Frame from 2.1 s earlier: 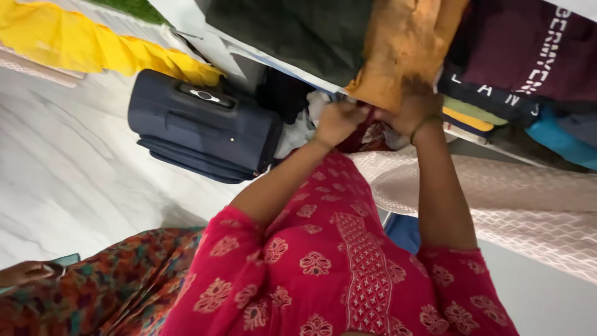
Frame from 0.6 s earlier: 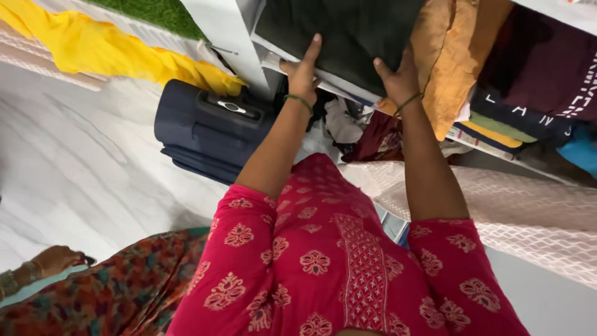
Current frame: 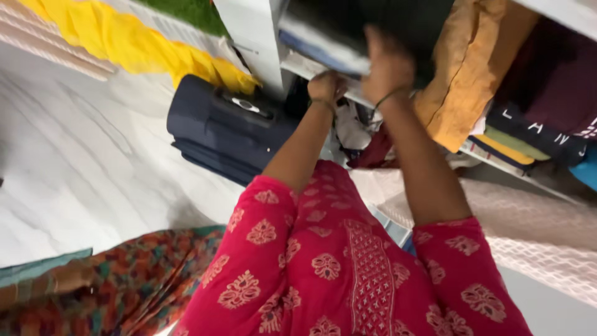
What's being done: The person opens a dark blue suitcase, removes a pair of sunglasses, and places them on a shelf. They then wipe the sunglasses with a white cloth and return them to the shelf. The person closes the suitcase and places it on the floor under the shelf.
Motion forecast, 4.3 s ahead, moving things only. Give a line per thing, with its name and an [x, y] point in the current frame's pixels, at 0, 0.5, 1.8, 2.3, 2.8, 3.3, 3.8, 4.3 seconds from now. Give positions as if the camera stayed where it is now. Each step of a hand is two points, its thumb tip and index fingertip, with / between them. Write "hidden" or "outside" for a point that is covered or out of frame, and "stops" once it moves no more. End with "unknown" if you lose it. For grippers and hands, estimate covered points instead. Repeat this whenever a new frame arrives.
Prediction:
stack of folded clothes with dark green top: [354, 35] [361, 24] [374, 32] [375, 35] [368, 37] [357, 48] [361, 48] [367, 32]
left hand: [335, 70]/[337, 69] [333, 61]/[340, 63] [374, 65]/[368, 52] [395, 64]/[396, 15] [418, 97]/[419, 40] [365, 115]/[396, 55] [342, 91]/[362, 43] [362, 75]/[348, 41]
right hand: [367, 71]/[370, 23] [357, 70]/[360, 24] [437, 40]/[450, 23] [424, 81]/[446, 57] [415, 127]/[444, 84] [426, 128]/[442, 88] [407, 48]/[416, 33] [403, 42]/[418, 24]

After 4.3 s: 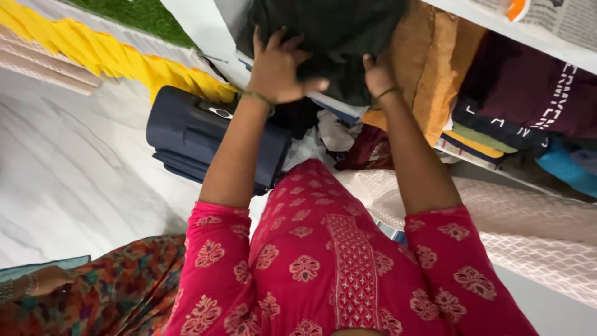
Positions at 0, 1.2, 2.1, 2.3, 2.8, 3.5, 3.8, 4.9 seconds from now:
dark blue suitcase: [210, 138] [210, 138] [210, 138] [210, 138] [210, 138] [224, 148] [222, 148] [271, 177]
stack of folded clothes with dark green top: [322, 49] [320, 30] [336, 12] [333, 20] [325, 59] stops
left hand: [319, 90]/[305, 58] [340, 70]/[326, 12] [344, 84]/[368, 61] [346, 84]/[363, 64] [349, 112]/[369, 78] [246, 147]/[235, 125] [227, 151]/[231, 142] [246, 165]/[229, 136]
right hand: [365, 54]/[378, 36] [379, 45]/[391, 19] [384, 123]/[401, 85] [390, 122]/[396, 86] [375, 123]/[401, 92] [281, 172]/[291, 147] [246, 179]/[244, 150] [294, 184]/[296, 174]

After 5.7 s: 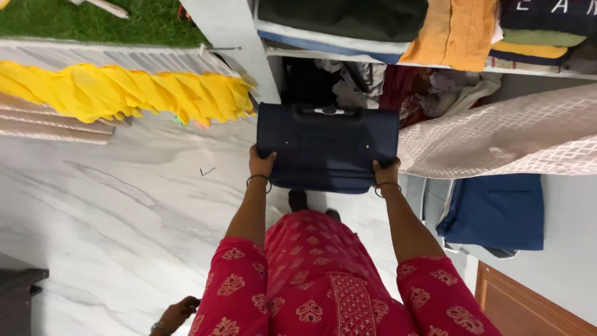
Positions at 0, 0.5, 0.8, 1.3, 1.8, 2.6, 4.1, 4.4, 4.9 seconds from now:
dark blue suitcase: [326, 147] [325, 144] [328, 142] [367, 159] [367, 159] [367, 159] [367, 159] [367, 159] [333, 146]
stack of folded clothes with dark green top: [340, 23] [340, 23] [340, 23] [368, 12] [365, 16] outside outside [368, 13] outside
left hand: [277, 151]/[258, 139] [287, 150]/[252, 138] [304, 129]/[274, 108] [310, 35]/outside [315, 37]/outside [318, 65]/outside [329, 32]/[342, 6] [332, 56]/[343, 14] [312, 167]/[312, 131]
right hand: [371, 158]/[393, 152] [366, 161]/[394, 149] [370, 151]/[388, 137] [389, 71]/[414, 21] [428, 59]/[440, 28] [380, 44]/[398, 9] [378, 62]/[386, 17] [375, 70]/[392, 27] [342, 168]/[350, 131]

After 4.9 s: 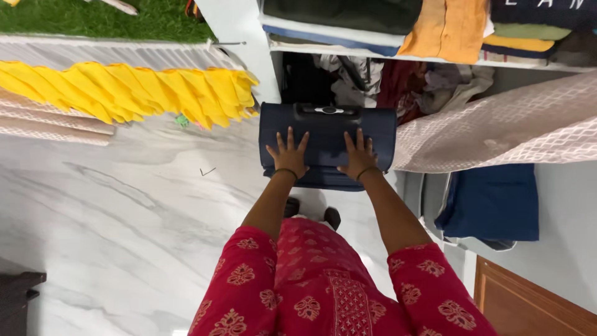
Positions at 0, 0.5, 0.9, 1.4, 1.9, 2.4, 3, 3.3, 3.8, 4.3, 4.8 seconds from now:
dark blue suitcase: [326, 147] [326, 147] [327, 147] [325, 142] [324, 149] [320, 143] [320, 135] stops
left hand: [308, 169]/[307, 132] [307, 168]/[292, 131] [276, 147]/[258, 135] [270, 143]/[258, 133] [272, 146]/[257, 136] [277, 145]/[249, 131] [268, 168]/[247, 158] [264, 184]/[253, 176] [265, 183]/[255, 175] [264, 183]/[254, 176] [259, 183]/[248, 166]
right hand: [339, 169]/[346, 131] [337, 175]/[349, 136] [376, 155]/[409, 135] [375, 154]/[399, 132] [366, 160]/[403, 141] [341, 170]/[372, 147] [347, 185]/[371, 166] [349, 191]/[371, 172] [349, 192]/[371, 174] [352, 194]/[374, 176] [354, 189]/[373, 167]

